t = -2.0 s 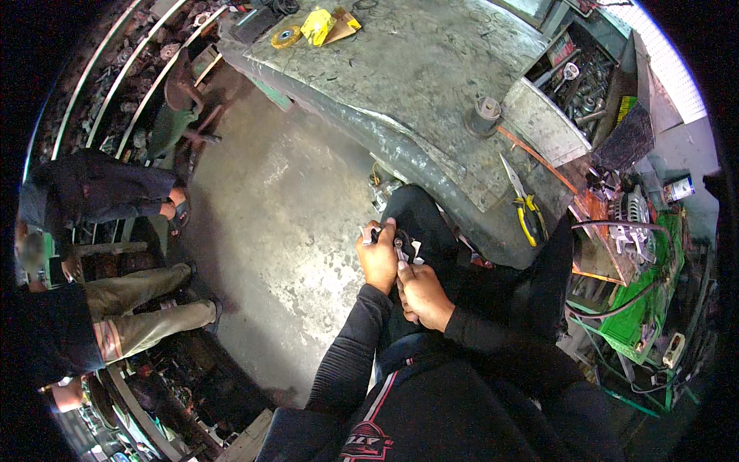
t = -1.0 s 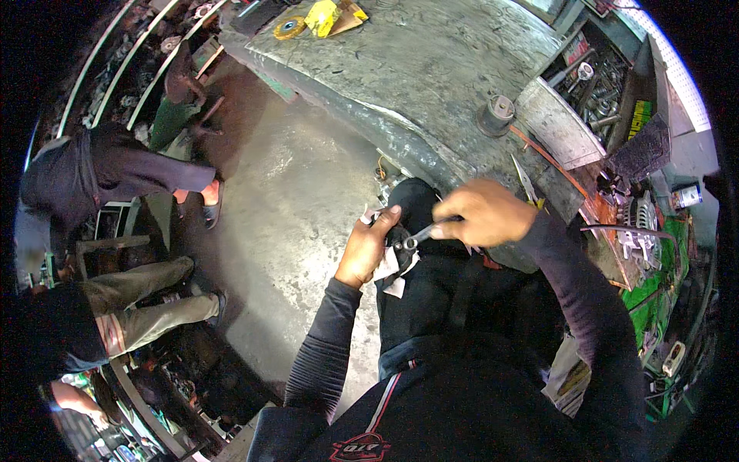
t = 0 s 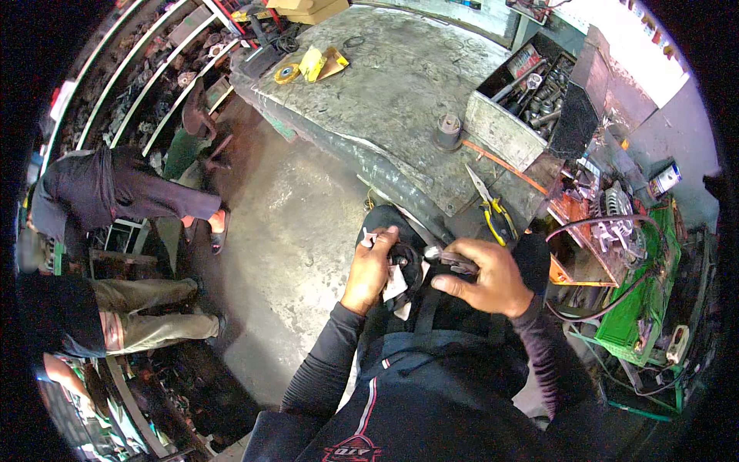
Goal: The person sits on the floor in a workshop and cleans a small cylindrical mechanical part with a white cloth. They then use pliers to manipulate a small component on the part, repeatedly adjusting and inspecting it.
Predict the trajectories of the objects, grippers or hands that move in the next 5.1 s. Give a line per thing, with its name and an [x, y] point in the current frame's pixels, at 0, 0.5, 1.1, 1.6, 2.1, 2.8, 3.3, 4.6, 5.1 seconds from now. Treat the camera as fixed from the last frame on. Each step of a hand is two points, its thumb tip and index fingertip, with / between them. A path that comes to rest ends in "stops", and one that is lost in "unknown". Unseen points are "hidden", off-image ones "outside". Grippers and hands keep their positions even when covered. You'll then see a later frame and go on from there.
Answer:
silver combination wrench: [455, 261] [446, 265] [456, 257] [469, 267] [463, 264] [480, 278] [478, 268] [427, 288] [474, 243]
black cylindrical solenoid cap: [400, 255] [422, 258] [432, 257] [443, 262] [449, 266] [437, 274] [442, 275] [412, 264] [411, 252]
black and white cloth: [400, 281] [422, 287] [425, 287] [419, 275] [442, 296] [419, 281] [425, 287] [411, 285] [412, 250]
left hand: [394, 226]/[401, 237] [409, 237]/[416, 248] [420, 268]/[429, 245] [423, 274]/[433, 258] [446, 289]/[451, 267] [437, 282]/[434, 267] [441, 285]/[436, 266] [399, 255]/[416, 250] [425, 255]/[422, 258]
right hand: [436, 279]/[448, 263] [428, 267]/[437, 262] [429, 269]/[432, 271] [445, 270]/[449, 270] [443, 279]/[449, 270] [452, 278]/[455, 276] [457, 276]/[455, 275] [429, 289]/[428, 303] [445, 286]/[452, 280]

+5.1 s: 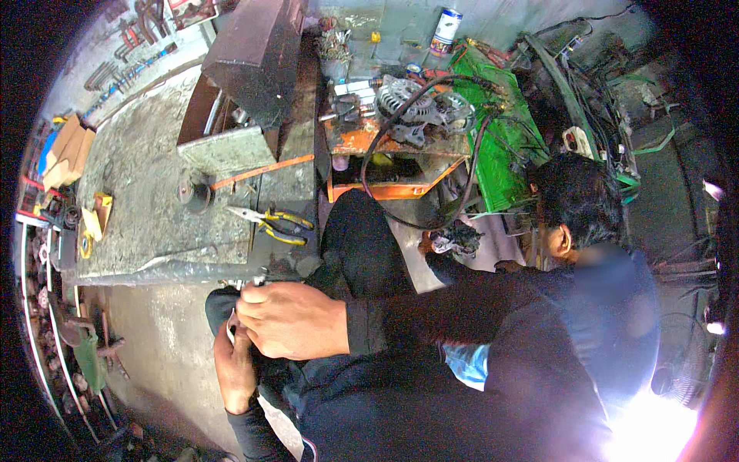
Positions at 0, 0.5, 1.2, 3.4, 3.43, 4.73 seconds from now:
silver combination wrench: [259, 284] [256, 330] hidden [309, 318] [303, 321] [317, 266]
black cylindrical solenoid cap: [232, 331] [226, 322] hidden [256, 320] [255, 318] [267, 299]
black and white cloth: [233, 327] [243, 344] hidden [277, 340] [276, 339] [287, 323]
left hand: [242, 323]/[250, 321] [202, 319]/[218, 312] [257, 326]/[258, 328] [236, 308]/[246, 298] [235, 309]/[245, 297] [246, 283]/[253, 283]
right hand: [266, 341]/[271, 329] [259, 334]/[270, 345] [264, 348]/[275, 341] [308, 328]/[305, 323] [304, 328]/[301, 328] [294, 299]/[298, 291]

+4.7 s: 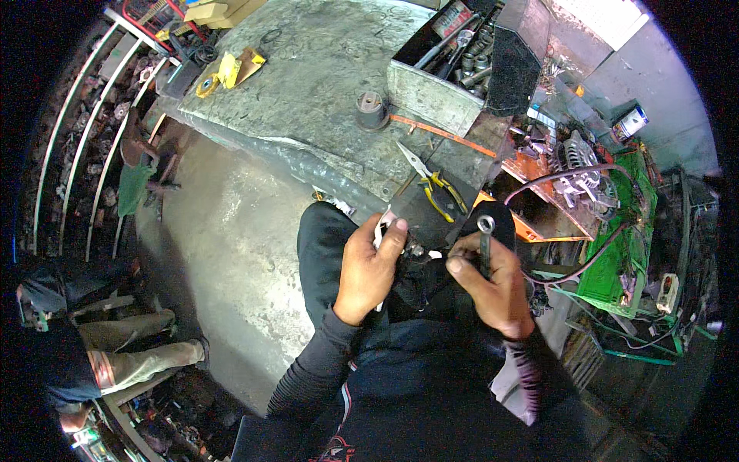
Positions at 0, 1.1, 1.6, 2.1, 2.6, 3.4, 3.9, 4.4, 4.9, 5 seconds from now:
silver combination wrench: [485, 254] [456, 263] [457, 263] [512, 263] [553, 263] [546, 266] [530, 262] [509, 267] stops
black cylindrical solenoid cap: [410, 248] [411, 252] [408, 252] [365, 245] [399, 258] [477, 289] [460, 269] [436, 256] stops
black and white cloth: [413, 281] [398, 270] [396, 274] hidden hidden [438, 302] [425, 286] [424, 298] stops
small copper contact bolt: hidden hidden hidden hidden hidden [484, 278] [466, 262] hidden hidden hidden
left hand: [405, 222]/[402, 225] [405, 242]/[401, 238] [396, 239]/[399, 236] [362, 234]/[366, 228] [485, 239]/[473, 217] [488, 324]/[452, 243] [474, 302]/[450, 245] [435, 275]/[427, 247] stops
right hand: [447, 268]/[451, 262] [416, 268]/[429, 254] [416, 267]/[426, 254] [389, 252]/[403, 233] [495, 271]/[504, 262] [503, 278]/[491, 255] [488, 261]/[477, 254] [458, 257]/[464, 247] [453, 265]/[457, 250] [452, 265]/[457, 250]

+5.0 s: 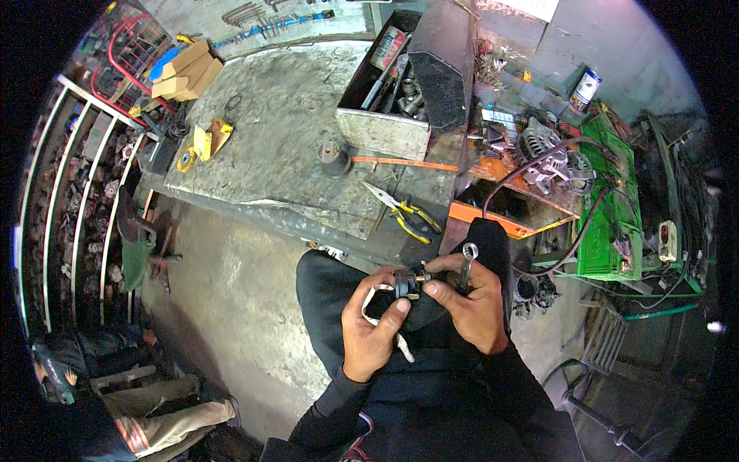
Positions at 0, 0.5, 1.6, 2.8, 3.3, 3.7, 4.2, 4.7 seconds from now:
silver combination wrench: [465, 274] [450, 283] [424, 261] [442, 179] [423, 183] [423, 174] stops
black cylindrical solenoid cap: [405, 284] [396, 287] [366, 271] [361, 281] [366, 280] [387, 264] [427, 224] [383, 236]
black and white cloth: [405, 323] [400, 325] [378, 300] [382, 314] [388, 314] [397, 304] [308, 211] [306, 202]
left hand: [407, 301]/[398, 276] [396, 298]/[393, 284] [356, 269]/[368, 266] [345, 274]/[365, 269] [349, 273]/[372, 267] [366, 254]/[389, 254] [273, 198]/[279, 197] [392, 261]/[371, 221]
right hand: [425, 284]/[428, 269] [416, 292]/[421, 282] [389, 266]/[389, 255] [445, 187]/[440, 171] [432, 186]/[418, 170] [396, 278]/[386, 234] [451, 214]/[421, 211] [402, 216]/[381, 223]

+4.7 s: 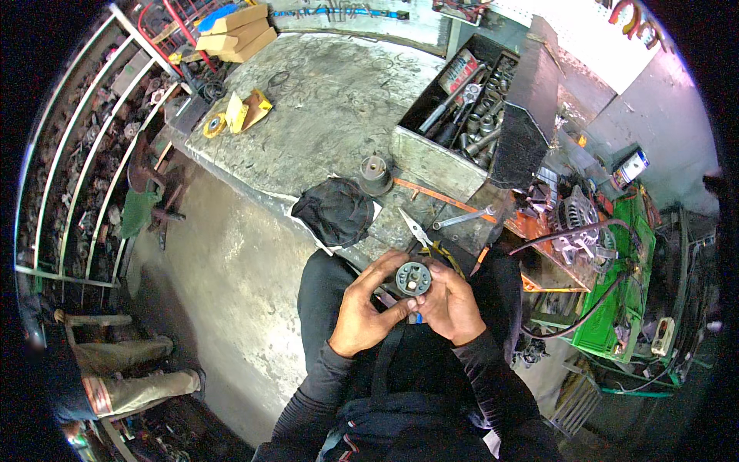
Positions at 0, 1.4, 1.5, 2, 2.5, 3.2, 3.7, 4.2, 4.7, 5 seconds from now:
black cylindrical solenoid cap: [412, 278] [390, 301] [394, 305] [396, 338] [398, 374] [399, 387] [400, 388] [402, 387] [396, 387] [395, 383]
small copper contact bolt: [411, 284] hidden hidden hidden [410, 349] [409, 378] [412, 381] [410, 375] [409, 380] [407, 373]
left hand: [414, 305]/[404, 259] [399, 301]/[393, 294] [404, 307]/[397, 299] [386, 333]/[391, 330] [390, 344]/[412, 344] [389, 362]/[417, 349] [398, 359]/[426, 362] [394, 358]/[423, 351] stops
right hand: [437, 264]/[413, 263] [401, 298]/[397, 288] [400, 308]/[396, 297] [397, 331]/[392, 323] [408, 366]/[411, 346] [409, 384]/[410, 372] [419, 384]/[412, 371] [412, 381]/[412, 369] [411, 384]/[405, 371] [410, 378]/[406, 362]

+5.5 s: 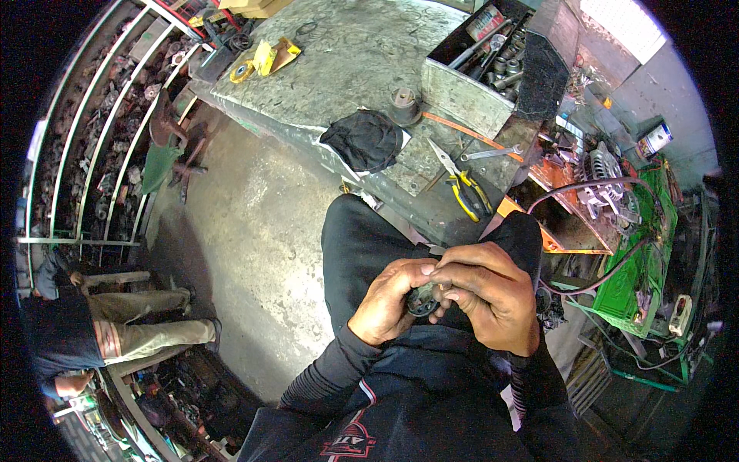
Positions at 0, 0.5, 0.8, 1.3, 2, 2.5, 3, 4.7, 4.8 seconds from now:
black cylindrical solenoid cap: [423, 299] [425, 300] [423, 293] [430, 273] [433, 276] [439, 274] [445, 278] [456, 290] [455, 286]
small copper contact bolt: [443, 286] [443, 281] [448, 282] [452, 292] [474, 288] [460, 291] [461, 290] [459, 279] [458, 274]
left hand: [424, 264]/[447, 280] [423, 262]/[450, 273] [419, 255]/[446, 265] [412, 239]/[436, 253] [405, 240]/[431, 257] [410, 241]/[439, 256] [419, 248]/[449, 264] [429, 256]/[451, 271] [430, 254]/[453, 267]
right hand: [445, 295]/[439, 273] [436, 293]/[443, 270] [440, 294]/[447, 270] [442, 302]/[454, 278] [459, 303]/[472, 278] [441, 303]/[466, 279] [438, 303]/[468, 285] [451, 294]/[471, 277] [456, 292]/[469, 270]

